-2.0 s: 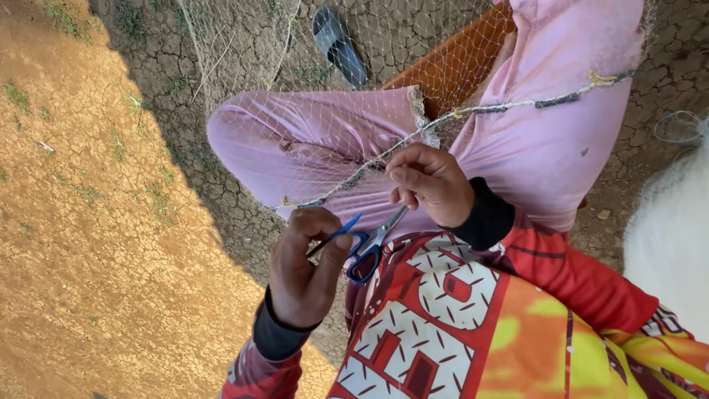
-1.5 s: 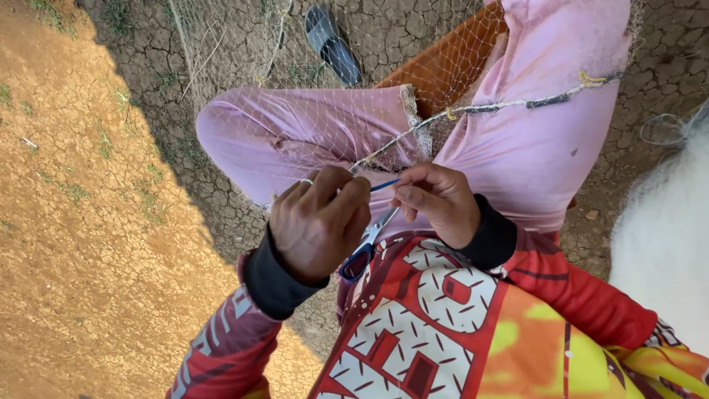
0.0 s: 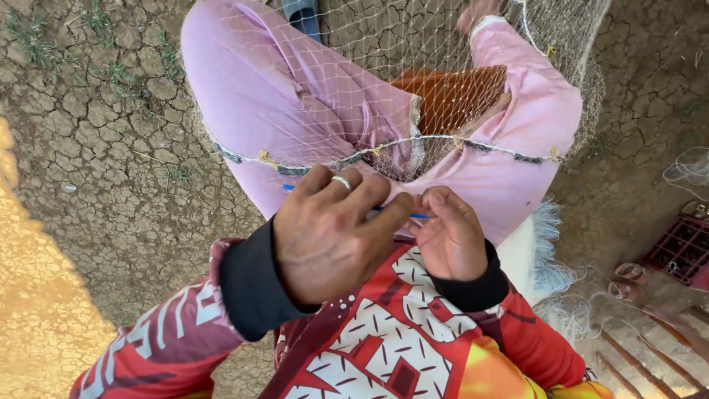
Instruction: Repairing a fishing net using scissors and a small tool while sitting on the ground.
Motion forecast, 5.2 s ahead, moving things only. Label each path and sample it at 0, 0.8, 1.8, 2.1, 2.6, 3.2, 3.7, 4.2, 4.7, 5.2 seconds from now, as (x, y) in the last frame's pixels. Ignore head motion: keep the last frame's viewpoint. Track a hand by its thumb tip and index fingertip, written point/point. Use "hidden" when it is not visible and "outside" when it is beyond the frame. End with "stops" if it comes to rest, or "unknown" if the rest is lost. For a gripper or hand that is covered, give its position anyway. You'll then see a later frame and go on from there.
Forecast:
blue netting needle: (371, 207) (436, 211) (495, 339) (543, 326) (371, 185) (404, 189) (402, 331) (400, 263) (308, 249) (421, 177)
fishing net with weighted rope: (388, 100) (386, 98) (376, 107) (379, 103) (389, 97) (394, 101) (397, 102) (406, 103) (414, 102) (435, 102)
left hand: (397, 224)/(404, 192) (438, 220)/(449, 201) (483, 346)/(489, 348) (531, 338)/(547, 339) (381, 197)/(398, 170) (394, 207)/(414, 169) (413, 312)/(419, 302) (393, 267)/(403, 278) (300, 264)/(311, 232) (392, 175)/(397, 173)
right hand: (437, 202)/(432, 203) (423, 187)/(417, 191) (415, 216)/(415, 197) (425, 209)/(449, 181) (431, 197)/(436, 160) (424, 201)/(438, 161) (414, 196)/(438, 164) (385, 231)/(384, 225) (408, 194)/(416, 191) (393, 215)/(401, 209)

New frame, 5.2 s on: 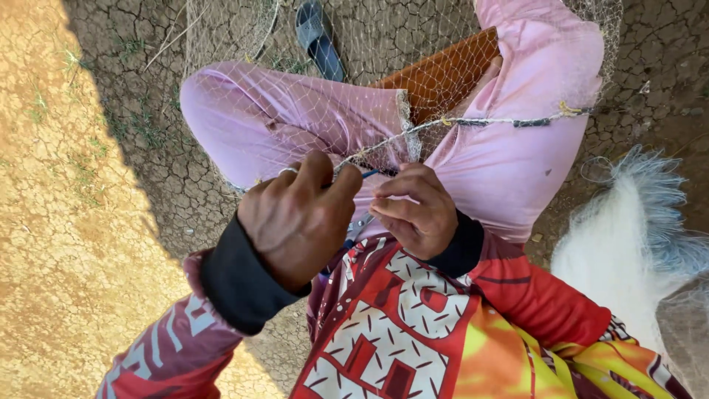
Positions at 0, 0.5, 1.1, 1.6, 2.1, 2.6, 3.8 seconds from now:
blue netting needle: (363, 175) (405, 166) (397, 279) (440, 323) (373, 203) (360, 206) (395, 310)
fishing net with weighted rope: (377, 100) (390, 89) (378, 94) (359, 99) stops
left hand: (337, 180)/(335, 178) (423, 172)/(438, 153) (405, 292)/(416, 276) (427, 325)/(411, 316) (368, 204)/(364, 193) (361, 199)/(355, 180) (405, 290)/(400, 275)
right hand: (374, 214)/(375, 207) (380, 214)/(378, 212) (409, 192)/(407, 182) (417, 184)/(413, 174) (434, 188)/(431, 197) (432, 190)/(430, 202) (403, 184)/(395, 187)

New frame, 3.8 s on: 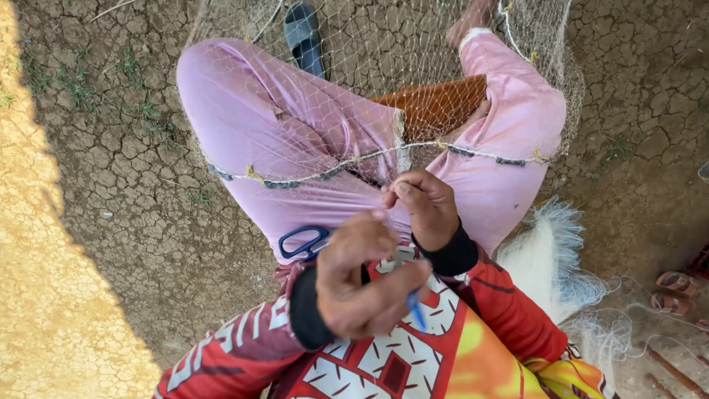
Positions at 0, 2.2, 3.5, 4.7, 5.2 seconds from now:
blue netting needle: (413, 301) (411, 170) (326, 262) hidden (460, 232)
fishing net with weighted rope: (377, 102) (378, 103) (387, 103) (438, 102) (411, 96)
left hand: (423, 284)/(423, 268) (404, 160)/(374, 160) (340, 274)/(336, 242) (434, 189)/(447, 171) (478, 247)/(494, 224)
right hand: (403, 189)/(394, 191) (416, 204)/(424, 162) (392, 203)/(414, 168) (413, 234)/(406, 235) (403, 215)/(392, 206)

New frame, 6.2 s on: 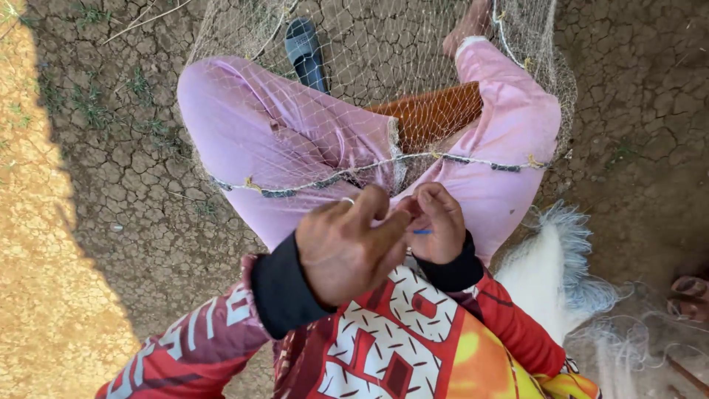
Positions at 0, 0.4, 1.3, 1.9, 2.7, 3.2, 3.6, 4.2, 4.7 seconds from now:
blue netting needle: (417, 232) (371, 234) (431, 218) (385, 279) (455, 344) (470, 339) (424, 200) (410, 199) (399, 203)
fishing net with weighted rope: (371, 109) (367, 110) (371, 110) (375, 116) (380, 118) (377, 115) stops
left hand: (407, 237)/(408, 219) (370, 241)/(364, 234) (427, 225)/(438, 203) (389, 290)/(409, 274) (434, 330)/(432, 329) (447, 335)/(454, 334) (413, 187)/(396, 173) (397, 207)/(415, 171) (399, 210)/(408, 168)
right hand: (425, 199)/(419, 199) (420, 220)/(415, 219) (418, 215)/(410, 220) (415, 204)/(408, 208) (416, 222)/(410, 221) (406, 244)/(416, 211) (416, 217)/(422, 170) (409, 217)/(425, 178) (409, 220)/(425, 186)

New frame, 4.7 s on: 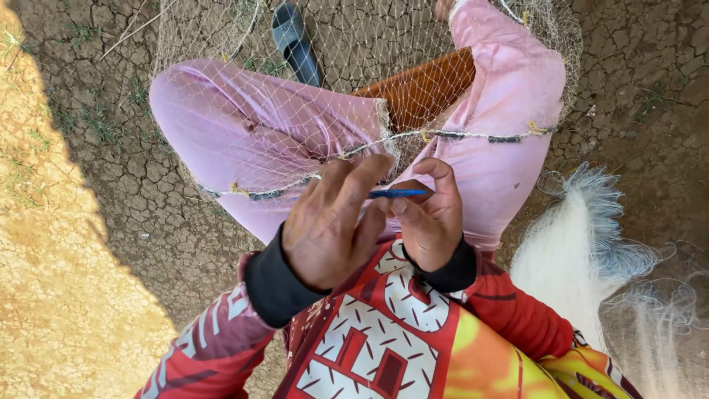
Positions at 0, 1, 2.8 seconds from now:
blue netting needle: (382, 194) (401, 348) (418, 279)
fishing net with weighted rope: (361, 98) (373, 102) (383, 20)
left hand: (384, 202)/(385, 157) (371, 348)/(402, 341) (411, 284)/(427, 284)
right hand: (403, 208)/(419, 169) (379, 240)/(376, 233) (595, 359)/(550, 352)

